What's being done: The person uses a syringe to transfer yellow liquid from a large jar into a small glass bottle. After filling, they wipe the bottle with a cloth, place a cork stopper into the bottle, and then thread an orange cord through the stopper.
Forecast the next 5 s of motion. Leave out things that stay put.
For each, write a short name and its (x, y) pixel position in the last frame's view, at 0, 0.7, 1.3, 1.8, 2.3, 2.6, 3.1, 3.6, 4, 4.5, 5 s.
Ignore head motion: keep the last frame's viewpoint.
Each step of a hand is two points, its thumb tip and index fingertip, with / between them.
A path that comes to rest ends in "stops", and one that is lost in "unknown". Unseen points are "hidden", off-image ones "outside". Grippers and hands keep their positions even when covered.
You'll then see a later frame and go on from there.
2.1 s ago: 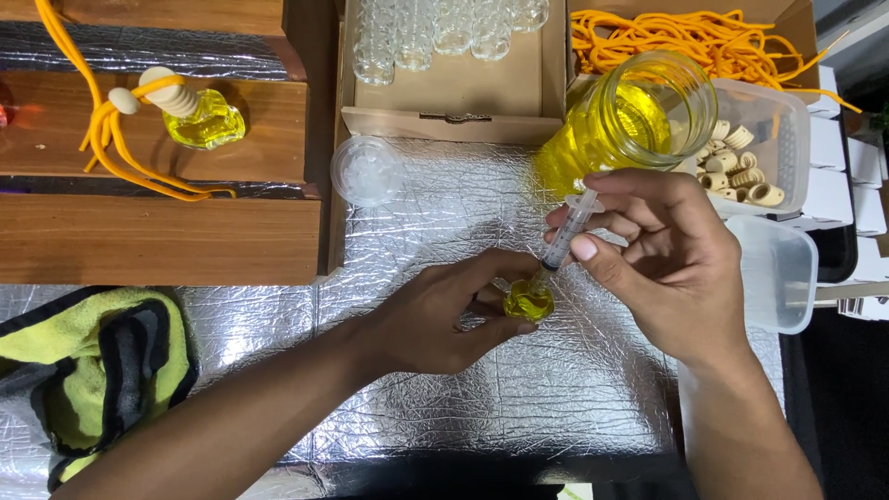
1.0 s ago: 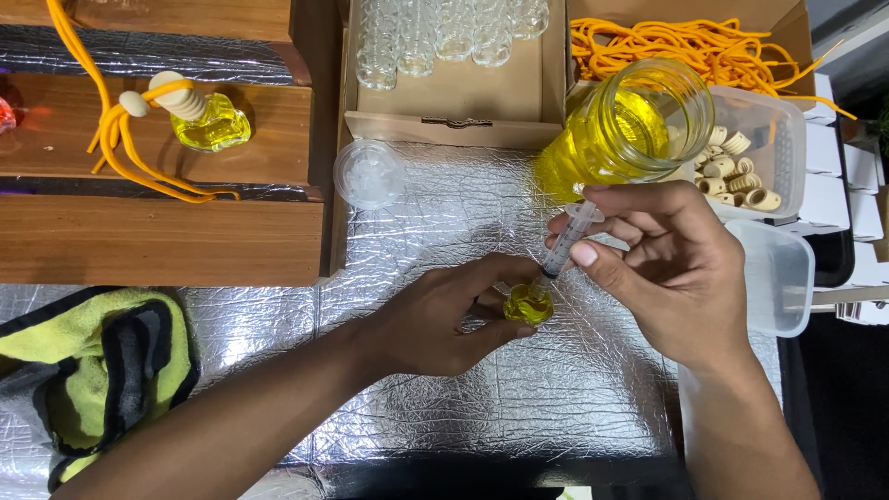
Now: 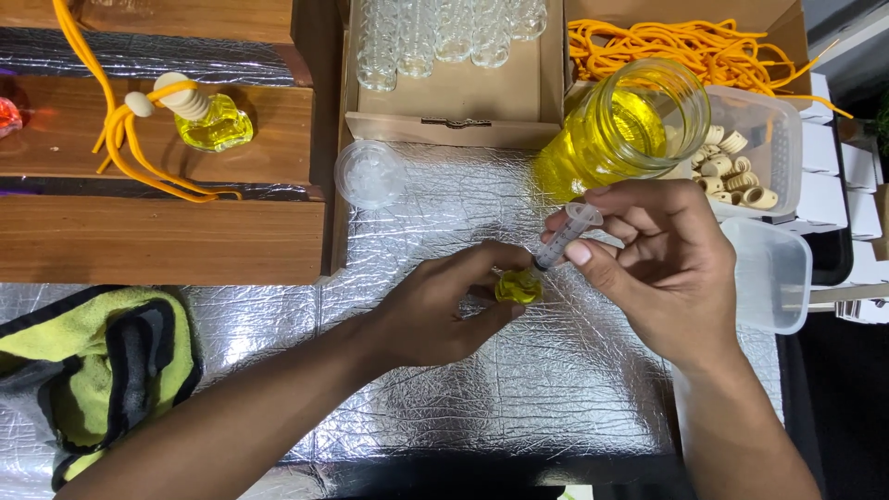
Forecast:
small glass bottle of yellow liquid: (518, 286) (509, 267) (511, 262) (505, 265) (495, 268) (478, 270) (481, 270) (492, 259) (486, 244) (486, 235) (502, 255)
clear plastic syringe: (567, 235) (632, 224) (775, 252) hidden hidden hidden hidden hidden hidden hidden hidden
left hand: (516, 314)/(527, 263) (515, 286)/(521, 246) (516, 280)/(520, 252) (506, 280)/(516, 256) (501, 285)/(509, 258) (494, 284)/(485, 260) (491, 264)/(497, 243) (494, 276)/(493, 236) (498, 258)/(494, 232) (492, 251)/(491, 218) (504, 273)/(513, 237)
right hand: (573, 255)/(604, 209) (624, 226)/(699, 191) (753, 268)/(798, 238) (726, 271)/(739, 263) (726, 238)/(735, 240) (405, 239)/(402, 194) (381, 168)/(380, 181) (386, 164)/(396, 163) (531, 253)/(533, 242) (515, 259)/(520, 248) (531, 250)/(526, 231)

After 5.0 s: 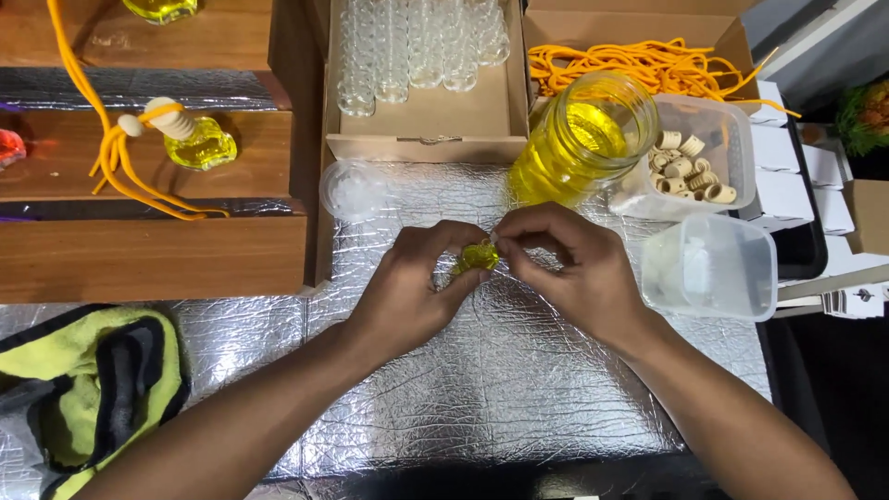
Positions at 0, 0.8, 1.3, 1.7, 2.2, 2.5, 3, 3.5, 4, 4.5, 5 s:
small glass bottle of yellow liquid: (479, 257) (474, 262) (478, 255) (485, 261) (484, 264) (487, 259) (488, 259) (490, 267) (505, 237) (500, 250) (486, 261)
green and black cloth: (89, 389) (89, 389) (89, 389) (89, 389) (89, 389) (89, 389) (89, 389) (89, 389) (89, 389) (89, 389) (124, 376)
small translucent plastic stopper: (495, 239) (484, 246) (485, 238) (490, 244) (489, 246) (491, 243) (491, 240) (494, 248) (512, 212) (507, 227) (495, 239)
left hand: (482, 274)/(488, 239) (482, 273)/(492, 241) (485, 273)/(489, 238) (494, 280)/(496, 242) (494, 283)/(491, 245) (490, 279)/(493, 239) (497, 278)/(494, 240) (496, 285)/(494, 250) (471, 242)/(478, 200) (303, 371)/(290, 358) (188, 400)/(134, 400)
right hand: (504, 248)/(497, 229) (493, 257)/(487, 244) (489, 299)/(482, 225) (495, 292)/(494, 237) (493, 295)/(494, 242) (496, 292)/(497, 233) (481, 279)/(490, 227) (484, 286)/(491, 236) (497, 256)/(519, 199) (490, 282)/(507, 219) (480, 291)/(490, 232)

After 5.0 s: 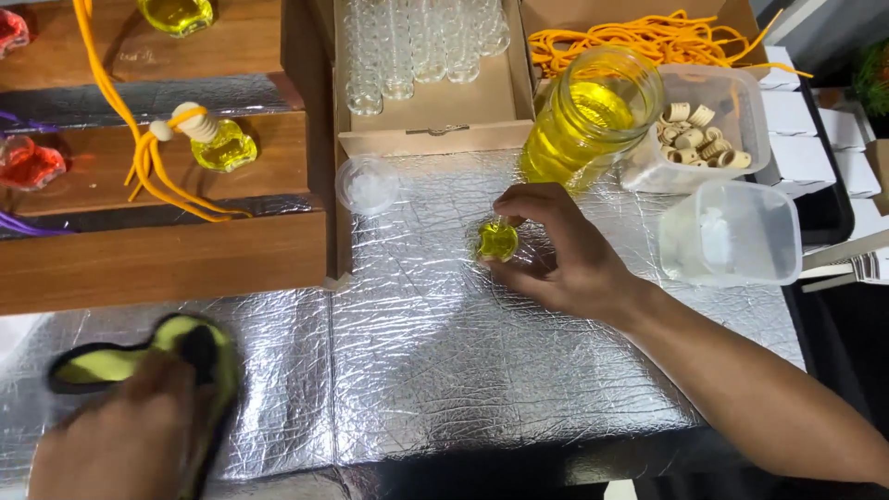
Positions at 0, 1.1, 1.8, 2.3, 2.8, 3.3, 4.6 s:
small glass bottle of yellow liquid: (496, 240) (510, 233) (490, 242) (488, 242) (480, 236) (497, 257) (485, 266)
green and black cloth: (160, 375) (448, 290) (444, 285) (445, 288) (442, 291) (439, 288) (435, 296)
small translucent plastic stopper: (503, 218) (496, 210) hidden hidden hidden hidden (491, 259)
left hand: (220, 395)/(171, 398) (478, 237)/(468, 237) (462, 248)/(468, 211) (457, 234)/(465, 230) (455, 244)/(446, 246) (466, 252)/(470, 255) (455, 251)/(477, 250)
right hand: (492, 271)/(497, 211) (510, 260)/(508, 198) (499, 265)/(491, 224) (513, 257)/(496, 227) (487, 271)/(479, 249) (503, 289)/(495, 248) (488, 281)/(491, 235)

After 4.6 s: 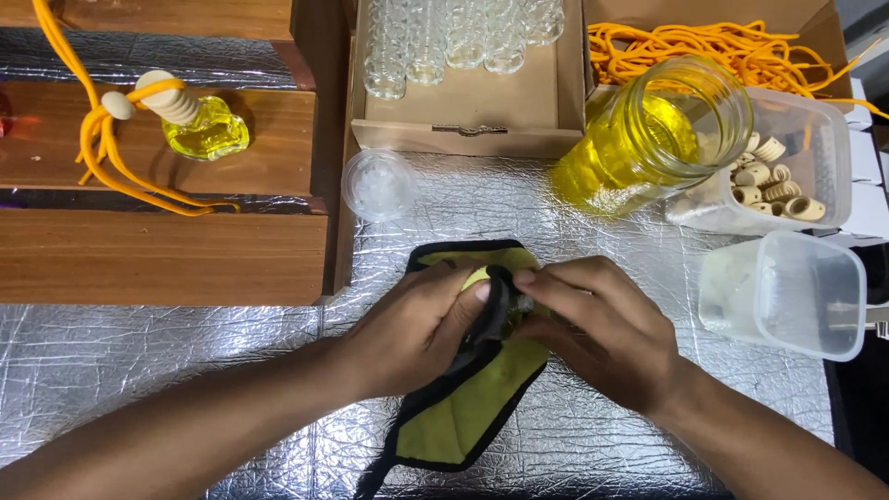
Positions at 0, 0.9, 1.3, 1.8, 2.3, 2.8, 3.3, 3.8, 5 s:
small glass bottle of yellow liquid: (515, 308) (524, 277) (515, 284) (518, 290) (516, 296) (518, 286) (485, 250) (488, 251) (535, 287)
small translucent plastic stopper: (524, 301) (532, 266) hidden hidden hidden hidden (481, 234) (485, 235) (541, 285)
left hand: (484, 290)/(506, 285) (500, 296)/(514, 270) (494, 288)/(484, 289) (496, 276)/(487, 273) (485, 274)/(491, 274) (510, 316)/(518, 276) (493, 278)/(501, 248) (492, 278)/(497, 251) (512, 317)/(523, 242)
right hand: (514, 322)/(529, 277) (522, 306)/(544, 270) (516, 311)/(523, 257) (513, 322)/(525, 276) (518, 324)/(521, 281) (524, 316)/(543, 282) (522, 301)/(507, 266) (531, 294)/(512, 265) (547, 304)/(553, 272)

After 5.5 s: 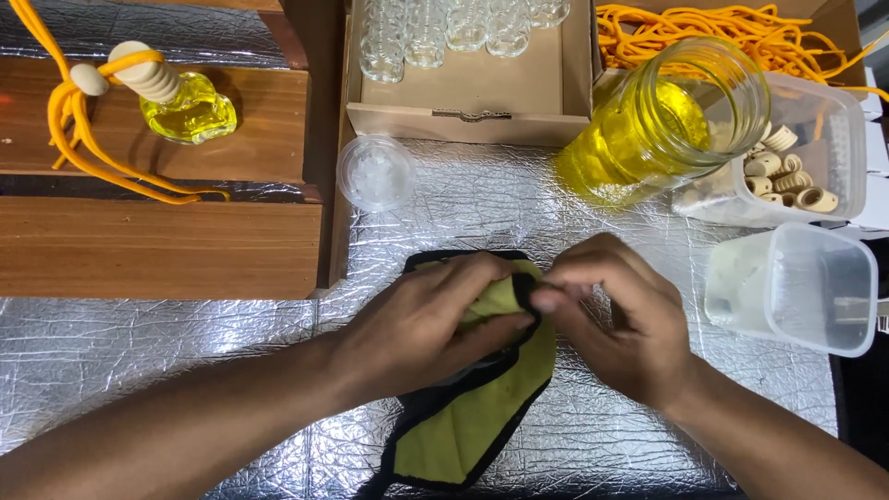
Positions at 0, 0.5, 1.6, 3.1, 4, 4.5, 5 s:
small glass bottle of yellow liquid: hidden hidden (574, 242) (544, 231) (555, 238) (558, 230) (537, 219)
green and black cloth: (472, 375) (466, 375) (366, 345) (131, 340) stops
small translucent plastic stopper: hidden hidden hidden (553, 206) (537, 228) (529, 239) (535, 197)
left hand: (521, 327)/(521, 279) (508, 314)/(513, 271) (402, 422)/(433, 396) (536, 255)/(537, 222) (529, 258)/(545, 249) (522, 251)/(533, 241) (509, 223)/(510, 206)
right hand: (536, 303)/(545, 284) (541, 295)/(548, 273) (603, 227)/(617, 227) (567, 258)/(570, 213) (574, 250)/(584, 219) (580, 234)/(588, 207) (558, 252)/(562, 210)

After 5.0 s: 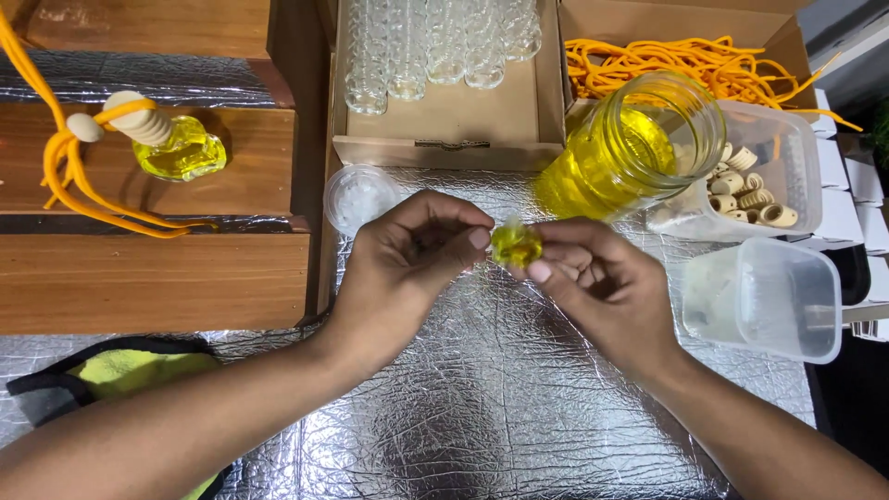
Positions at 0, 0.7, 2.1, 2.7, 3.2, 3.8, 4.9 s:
small glass bottle of yellow liquid: (515, 244) (520, 238) (504, 251) (499, 238) (493, 239) (491, 243) (504, 251)
small translucent plastic stopper: (513, 224) (524, 209) (514, 233) (506, 231) (502, 232) (499, 236) (508, 240)
left hand: (488, 249)/(488, 234) (516, 287)/(518, 214) (504, 277)/(511, 235) (484, 278)/(493, 216) (483, 290)/(488, 228) (478, 288)/(483, 234) (519, 368)/(563, 351)
right hand: (537, 275)/(539, 234) (546, 276)/(549, 243) (526, 275)/(536, 240) (528, 264)/(522, 226) (534, 264)/(517, 225) (536, 266)/(513, 230) (798, 162)/(781, 144)

